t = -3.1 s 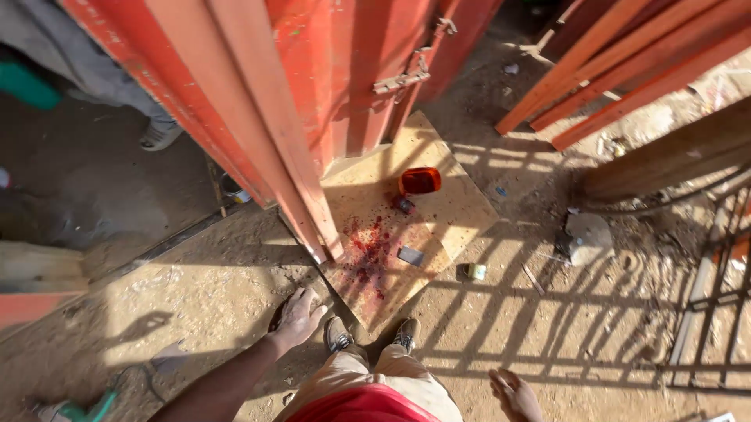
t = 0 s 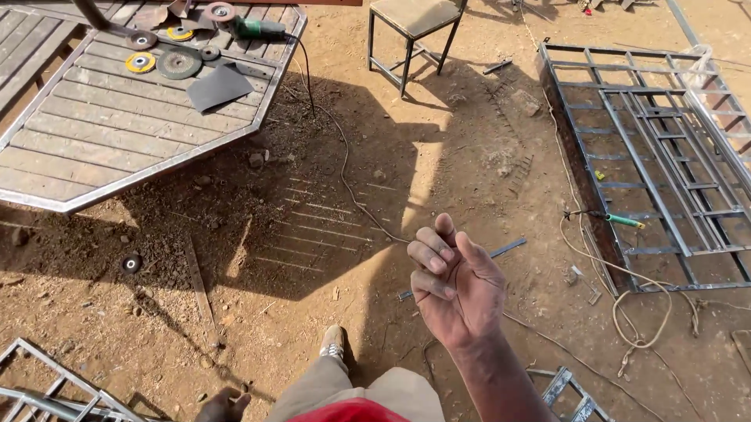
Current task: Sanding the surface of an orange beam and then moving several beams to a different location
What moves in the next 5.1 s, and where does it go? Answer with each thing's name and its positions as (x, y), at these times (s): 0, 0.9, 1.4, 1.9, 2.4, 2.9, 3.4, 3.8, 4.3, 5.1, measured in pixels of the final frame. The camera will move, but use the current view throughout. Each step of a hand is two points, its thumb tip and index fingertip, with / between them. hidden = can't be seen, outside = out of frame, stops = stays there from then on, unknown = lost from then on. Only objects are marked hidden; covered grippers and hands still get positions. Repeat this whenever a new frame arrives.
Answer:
left hand: (249, 394)/(241, 396) outside outside outside outside outside outside outside outside outside
right hand: (460, 241)/(444, 225) outside outside outside outside outside outside outside outside outside

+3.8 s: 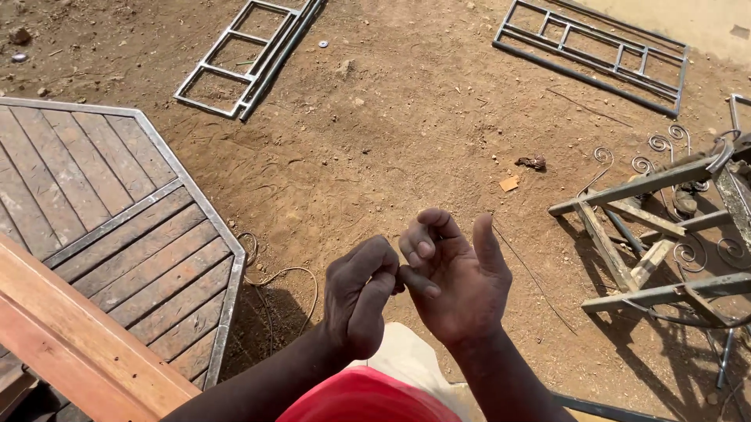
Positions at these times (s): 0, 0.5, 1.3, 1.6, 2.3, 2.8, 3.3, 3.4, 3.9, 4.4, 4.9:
left hand: (385, 275)/(386, 289) (327, 82)/(321, 72) outside outside outside outside outside outside outside outside outside
right hand: (485, 217)/(425, 222) (363, 10)/(320, 36) outside outside outside outside outside outside outside outside outside

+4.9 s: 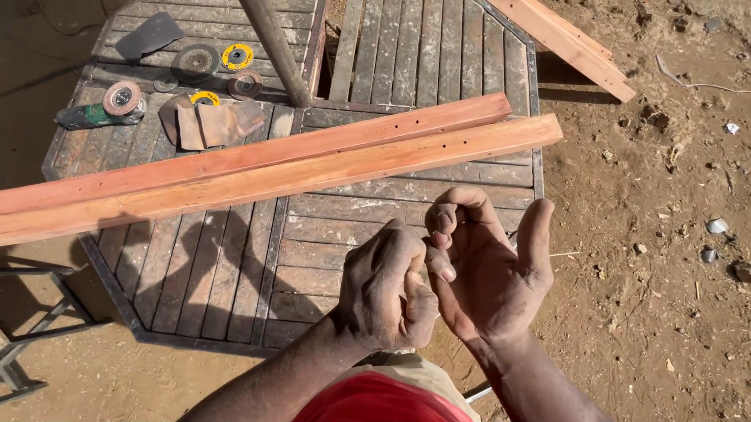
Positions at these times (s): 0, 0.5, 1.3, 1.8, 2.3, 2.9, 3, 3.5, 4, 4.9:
left hand: (411, 273)/(412, 277) (425, 300)/(427, 288) (399, 325)/(410, 320) (391, 301)/(389, 311) (359, 332)/(369, 326) (340, 324)/(348, 321) (343, 324)/(352, 325) (348, 320)/(352, 331) (353, 318)/(351, 317) (337, 334)/(340, 331)
right hand: (548, 202)/(452, 199) (537, 220)/(437, 229) (496, 217)/(393, 240) (444, 216)/(353, 256) (430, 266)/(374, 249) (386, 336)/(384, 261) (387, 336)/(385, 262) (379, 337)/(386, 278) (381, 347)/(370, 306) (387, 349)/(387, 277)

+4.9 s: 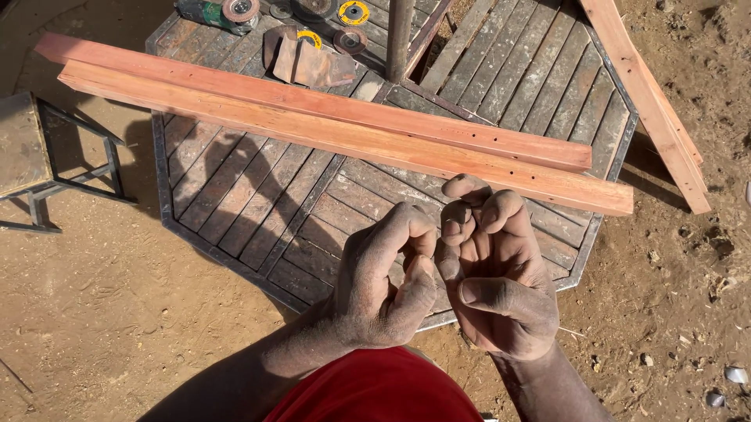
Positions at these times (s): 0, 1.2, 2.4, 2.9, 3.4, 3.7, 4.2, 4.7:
left hand: (427, 260)/(424, 262) (429, 268)/(429, 267) (413, 278)/(418, 277) (412, 275)/(421, 283) (410, 280)/(422, 285) (417, 286)/(418, 283) (419, 287)/(415, 299) (419, 281)/(425, 283)
right hand: (459, 297)/(490, 231) (472, 295)/(484, 227) (442, 316)/(464, 250) (461, 317)/(478, 247) (463, 314)/(473, 243) (461, 314)/(472, 245) (447, 326)/(470, 259) (459, 319)/(477, 252)

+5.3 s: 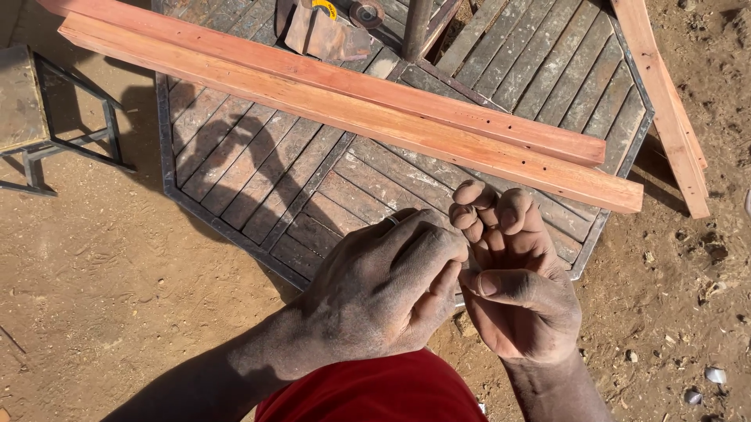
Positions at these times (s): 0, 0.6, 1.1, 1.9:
left hand: (451, 263)/(444, 269) (441, 274)/(445, 265) (424, 263)/(421, 279) (158, 201)/(169, 197)
right hand: (477, 294)/(510, 228) (463, 306)/(497, 246) (470, 300)/(497, 233) (245, 245)/(270, 172)

